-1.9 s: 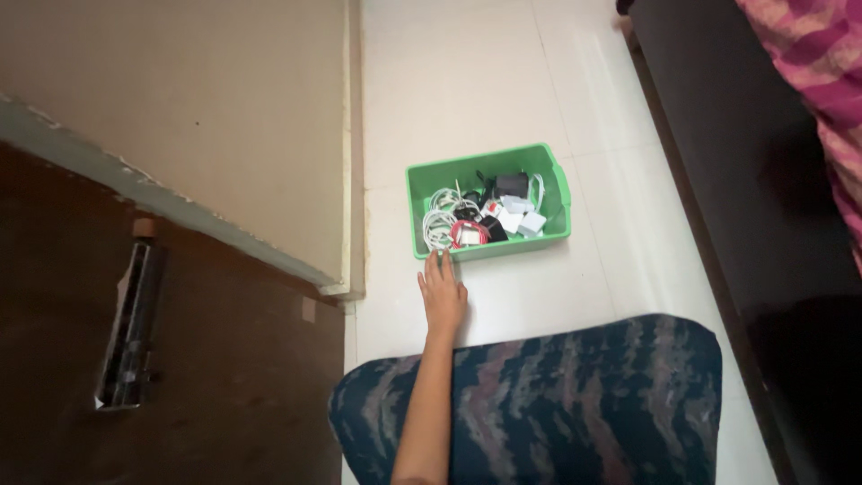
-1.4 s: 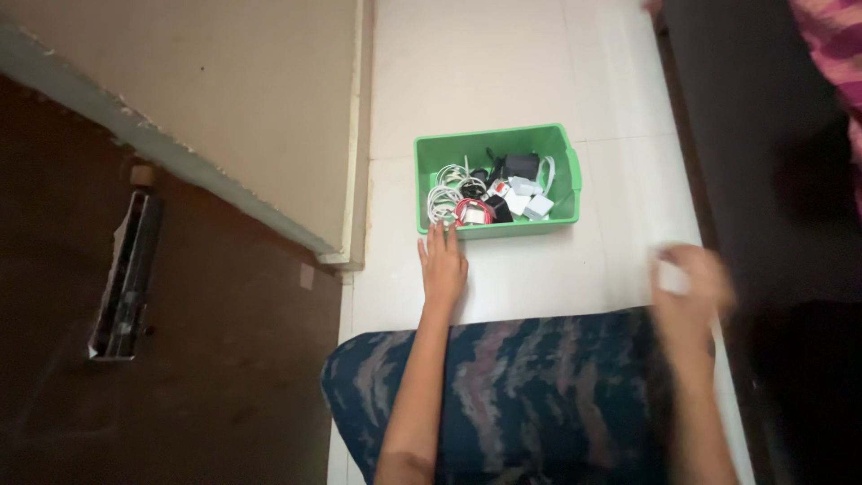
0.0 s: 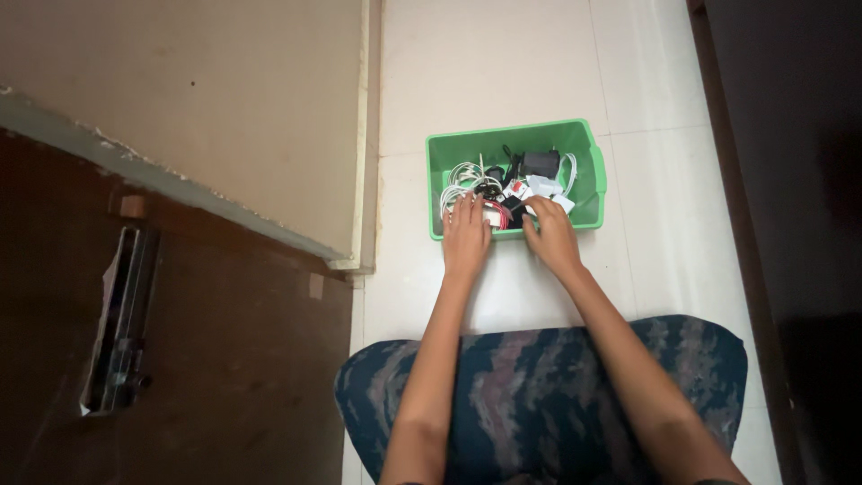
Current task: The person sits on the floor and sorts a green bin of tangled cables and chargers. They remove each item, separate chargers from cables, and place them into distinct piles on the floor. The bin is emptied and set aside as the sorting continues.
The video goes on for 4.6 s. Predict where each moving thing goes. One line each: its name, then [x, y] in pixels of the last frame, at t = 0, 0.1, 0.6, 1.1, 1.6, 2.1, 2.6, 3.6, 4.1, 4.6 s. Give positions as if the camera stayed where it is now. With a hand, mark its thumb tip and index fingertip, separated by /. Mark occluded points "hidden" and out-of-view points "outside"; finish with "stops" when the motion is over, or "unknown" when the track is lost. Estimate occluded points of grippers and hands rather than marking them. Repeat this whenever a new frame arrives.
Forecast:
black power adapter with white label and cord: [512, 210] [512, 210] [479, 185] [499, 188] [511, 193] [513, 235] [522, 273] [627, 222] [630, 212] [625, 224]
left hand: [485, 222]/[477, 196] [484, 222]/[475, 193] [480, 204]/[469, 181] [478, 195]/[467, 175] [497, 182]/[491, 163] [495, 211]/[500, 199] [504, 257]/[501, 239] [610, 221]/[592, 204] [611, 214]/[602, 191] [605, 235]/[607, 210]
right hand: [525, 218]/[525, 203] [518, 211]/[519, 196] [479, 197]/[485, 179] [502, 180]/[506, 171] [525, 178]/[519, 167] [534, 208]/[524, 200] [552, 240]/[539, 230] [654, 214]/[656, 209] [644, 209]/[659, 209] [635, 218]/[654, 216]

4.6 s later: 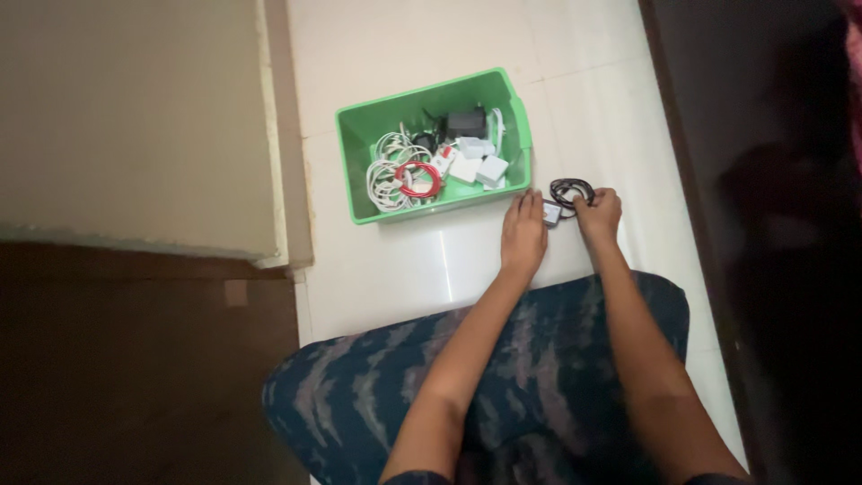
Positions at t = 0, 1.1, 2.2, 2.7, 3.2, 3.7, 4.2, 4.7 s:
black power adapter with white label and cord: [559, 206] [544, 222] stops
plain black power adapter with cord: [465, 124] [465, 124] [478, 171] [538, 163] [580, 147] [561, 149] [561, 150] [553, 181]
left hand: [539, 222]/[536, 194] [445, 146]/[433, 141] [460, 184]/[448, 167] [512, 177]/[511, 159] [533, 207]/[539, 174] [554, 191]/[537, 159] [560, 189]/[545, 156] [458, 201]/[456, 180]
right hand: [577, 195]/[597, 191] [477, 137]/[469, 116] [477, 190]/[490, 165] [531, 175]/[554, 154] [570, 153]/[592, 139] [551, 161]/[570, 141] [551, 159]/[585, 131] [519, 179]/[523, 157]

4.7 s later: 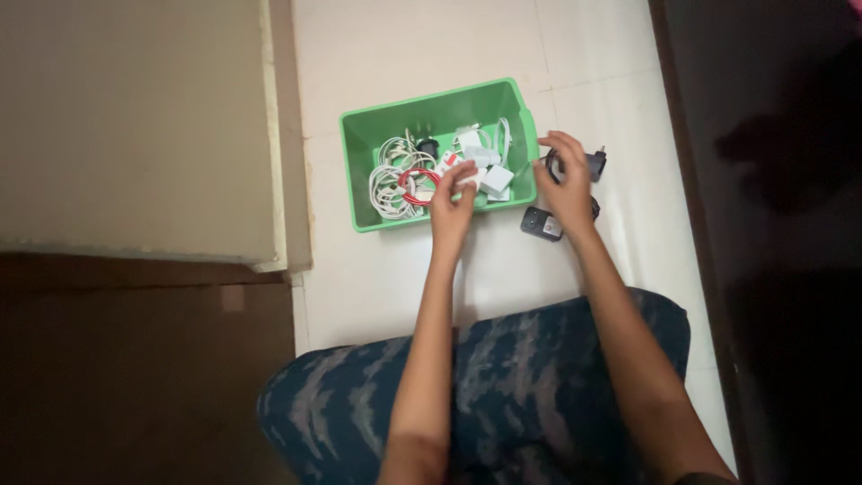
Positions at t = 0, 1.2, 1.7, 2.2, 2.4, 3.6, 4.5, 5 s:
white USB charger: [482, 158] [470, 132] [509, 158] [594, 185] [584, 193] [519, 195] stops
small square white charger: [496, 179] [496, 179] [496, 179] [496, 179] [496, 179] [496, 179] [465, 208] [453, 191]
left hand: [474, 185]/[473, 165] [463, 146]/[457, 139] [495, 174]/[502, 175] [484, 210]/[477, 207] [478, 217]/[472, 211] [459, 249]/[450, 241] [469, 227]/[450, 206] [463, 198]/[446, 189]
right hand: [535, 166]/[541, 143] [486, 145]/[492, 121] [515, 164]/[518, 149] [597, 190]/[601, 181] [588, 199]/[592, 192] [523, 197]/[530, 195] [471, 200]/[470, 195] [497, 198]/[488, 194]

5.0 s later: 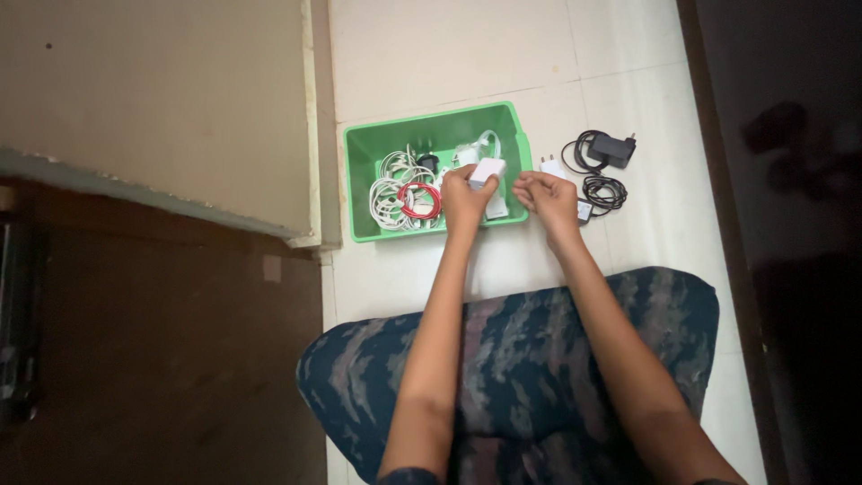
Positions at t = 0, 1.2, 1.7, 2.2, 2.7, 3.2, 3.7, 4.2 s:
small square white charger: [486, 171] [559, 132] [541, 139] [551, 135] stops
slim white USB charger: [496, 206] [496, 206] [496, 206] [496, 206] hidden hidden hidden [482, 183]
left hand: [496, 178]/[479, 169] [483, 197]/[488, 189] [480, 203]/[481, 191] [478, 200]/[480, 189] [454, 195]/[455, 183] [456, 197]/[458, 185] [456, 196]/[459, 187] [456, 189]/[450, 174]
right hand: [530, 179]/[521, 175] [558, 132]/[569, 120] [548, 137]/[551, 130] [539, 135]/[535, 121] [492, 199]/[489, 195] [484, 208]/[490, 199] [486, 202]/[490, 182] [486, 186]/[489, 175]

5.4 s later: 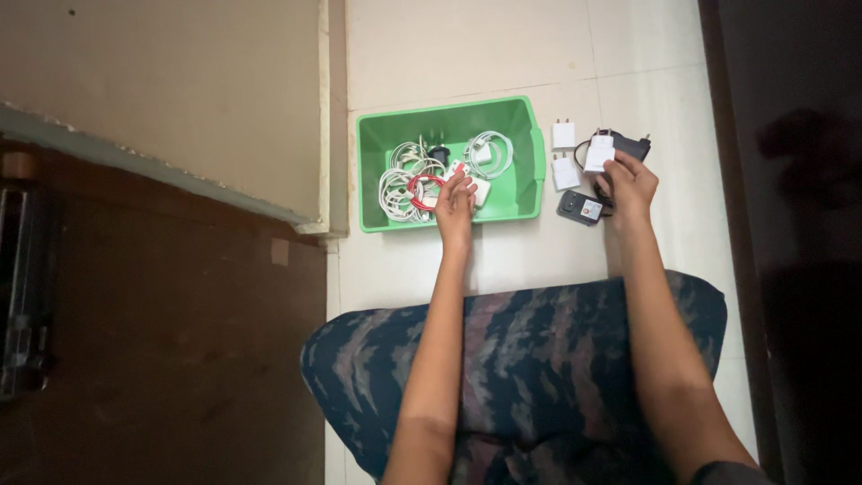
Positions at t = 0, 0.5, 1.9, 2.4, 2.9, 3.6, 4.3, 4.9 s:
slim white USB charger: [599, 152] [591, 167] stops
large square white charger: [478, 191] [478, 191] [472, 189] [474, 183] [482, 182] [494, 174] [612, 178] [621, 188]
left hand: [463, 189]/[461, 175] [460, 191]/[459, 177] [427, 189]/[435, 171] [438, 184]/[439, 167] [473, 188]/[467, 172] [453, 185]/[467, 175] [447, 189]/[464, 177] [446, 188]/[465, 176]
right hand: [607, 163]/[611, 153] [600, 170]/[606, 161] [477, 197]/[479, 173] [475, 202]/[481, 167] [493, 203]/[479, 160] [505, 181]/[513, 159] [619, 184]/[632, 175] [628, 194]/[636, 188]

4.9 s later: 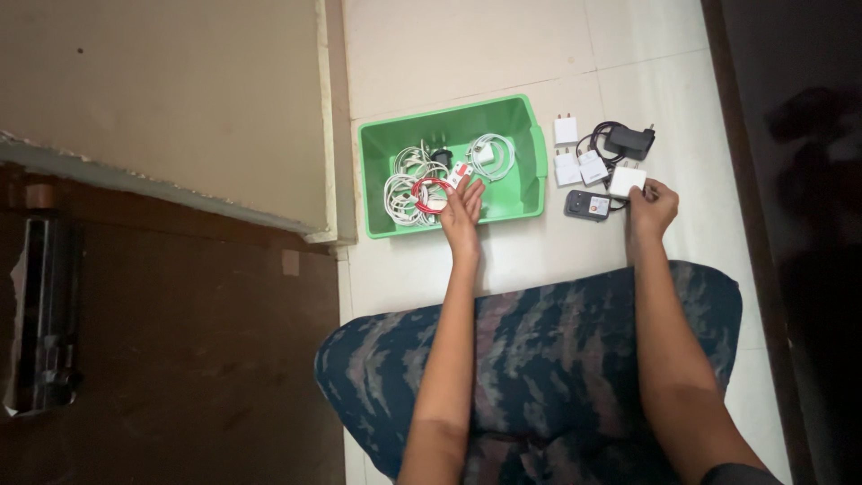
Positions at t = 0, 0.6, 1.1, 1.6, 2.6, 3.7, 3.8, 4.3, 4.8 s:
white and red multi-plug adapter: [461, 172] [461, 172] [455, 175] [455, 184] [493, 191] [588, 126] [584, 117] stops
left hand: [448, 190]/[466, 177] [420, 183]/[429, 163] [461, 184]/[441, 159] [462, 186]/[442, 158] [492, 194]/[479, 175] [486, 205]/[489, 190] [487, 208]/[489, 194] [489, 211]/[493, 199] [492, 212]/[496, 202]
right hand: [633, 188]/[642, 182] [536, 146]/[535, 134] [466, 179]/[453, 159] [471, 188]/[462, 176] [501, 201]/[512, 171] [583, 140]/[599, 122] [581, 131]/[595, 117] [573, 125]/[592, 114] [490, 142]/[490, 124]

